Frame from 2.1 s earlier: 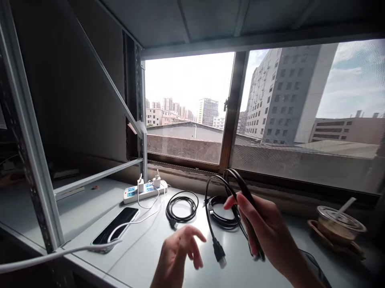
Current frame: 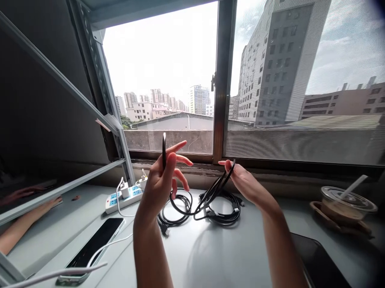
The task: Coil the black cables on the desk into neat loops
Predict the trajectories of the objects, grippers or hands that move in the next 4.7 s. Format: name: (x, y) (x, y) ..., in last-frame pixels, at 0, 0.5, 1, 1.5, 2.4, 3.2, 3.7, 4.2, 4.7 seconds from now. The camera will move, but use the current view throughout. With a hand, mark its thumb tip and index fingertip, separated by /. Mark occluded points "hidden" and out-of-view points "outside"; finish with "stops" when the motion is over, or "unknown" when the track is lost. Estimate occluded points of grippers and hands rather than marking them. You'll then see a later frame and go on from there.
black HDMI cable: (202, 194) (208, 186) (191, 164) (204, 170) (197, 170) (200, 170) (203, 185) (223, 192) (219, 189)
left hand: (176, 155)/(183, 142) (220, 181)/(212, 154) (211, 158)/(200, 134) (160, 151)/(150, 135) (145, 149)/(173, 176) (171, 145)/(187, 170) (207, 159)/(205, 187) (207, 170)/(197, 164) (208, 164)/(201, 181)
right hand: (227, 162)/(218, 167) (212, 173)/(213, 167) (196, 190)/(196, 188) (275, 146)/(256, 152) (221, 160)/(209, 155) (220, 157)/(213, 152) (201, 202)/(194, 173) (223, 174)/(215, 161) (230, 170)/(220, 155)

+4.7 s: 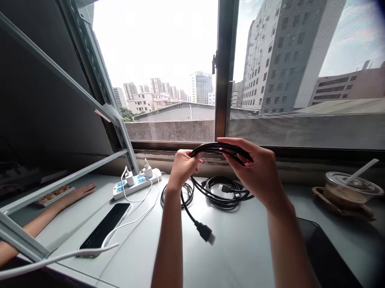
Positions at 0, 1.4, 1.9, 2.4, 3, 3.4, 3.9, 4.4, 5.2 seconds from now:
black HDMI cable: (218, 174) (242, 141) (230, 163) (230, 146) (213, 157) (216, 159) (215, 164) (207, 164) (210, 171)
left hand: (207, 150)/(200, 168) (206, 140)/(211, 160) (204, 143)/(208, 159) (225, 151)/(232, 161) (196, 145)/(199, 147) (211, 146)/(202, 153) (197, 135)/(206, 153) (184, 135)/(187, 141) (195, 137)/(180, 159)
right hand: (229, 155)/(219, 140) (260, 137)/(259, 134) (240, 143)/(234, 138) (241, 145)/(240, 134) (223, 146)/(234, 124) (233, 142)/(235, 128) (231, 140)/(227, 142) (227, 141)/(225, 155) (215, 158)/(215, 138)

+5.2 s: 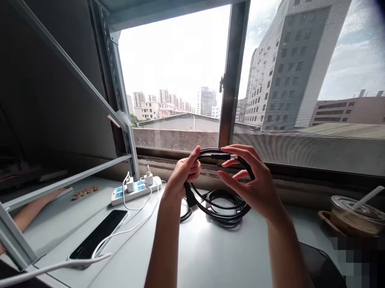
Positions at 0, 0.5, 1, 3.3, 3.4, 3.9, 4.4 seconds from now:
black HDMI cable: (220, 182) (238, 182) (227, 200) (227, 206) stops
black HDMI cable: (183, 208) (183, 208) (183, 208) (175, 178) (176, 177) (194, 166) (227, 168)
left hand: (204, 148)/(187, 168) (231, 168)/(223, 176) (214, 194)/(212, 191) (183, 157)/(181, 162) (183, 154)/(182, 159) (208, 152)/(208, 149) (163, 143)/(171, 150)
right hand: (223, 171)/(224, 151) (249, 156)/(248, 153) (236, 194)/(234, 186) (338, 156)/(326, 176) (280, 148)/(273, 164) (202, 170)/(201, 171) (301, 149)/(287, 146)

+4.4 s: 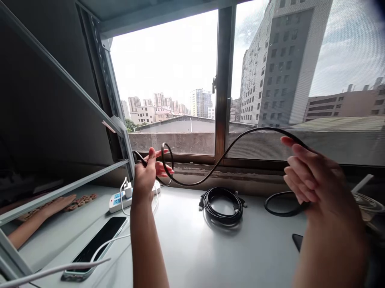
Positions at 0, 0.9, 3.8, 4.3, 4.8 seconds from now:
black HDMI cable: (217, 164) (228, 176) hidden (232, 164) (225, 165)
left hand: (157, 146)/(167, 152) (238, 173)/(222, 203) unknown
right hand: (289, 143)/(276, 142) (243, 149)/(229, 146) unknown

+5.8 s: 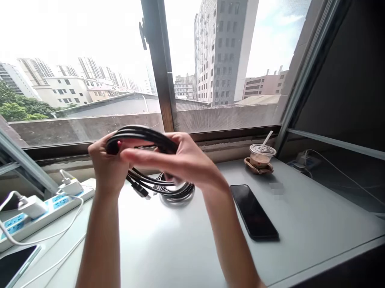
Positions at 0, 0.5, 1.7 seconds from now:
black HDMI cable: (147, 158) (145, 154) (144, 149)
left hand: (138, 136)/(126, 151) (116, 125)/(117, 152) (111, 123)/(121, 150)
right hand: (114, 163)/(120, 160) (158, 138)/(149, 114) (162, 130)/(163, 127)

